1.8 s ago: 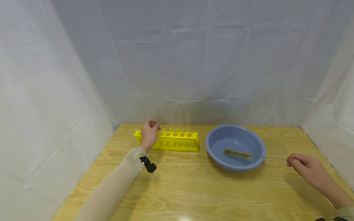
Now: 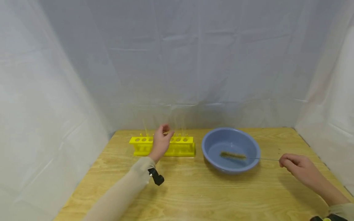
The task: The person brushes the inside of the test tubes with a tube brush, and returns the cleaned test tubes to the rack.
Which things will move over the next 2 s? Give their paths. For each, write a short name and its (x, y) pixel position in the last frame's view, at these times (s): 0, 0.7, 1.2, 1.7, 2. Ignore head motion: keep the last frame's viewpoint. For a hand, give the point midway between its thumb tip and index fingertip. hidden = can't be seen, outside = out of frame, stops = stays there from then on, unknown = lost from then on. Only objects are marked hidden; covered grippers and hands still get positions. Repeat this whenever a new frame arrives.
clear glass test tube: (166, 125) (167, 124) (166, 121) (160, 113) hidden
left hand: (168, 127) (169, 127) (165, 121) (159, 113) unknown

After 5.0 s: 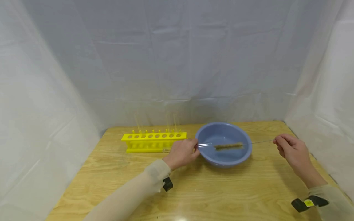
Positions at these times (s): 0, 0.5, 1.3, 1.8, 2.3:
right hand: (267, 140) (270, 138) (273, 137) (274, 136) unknown

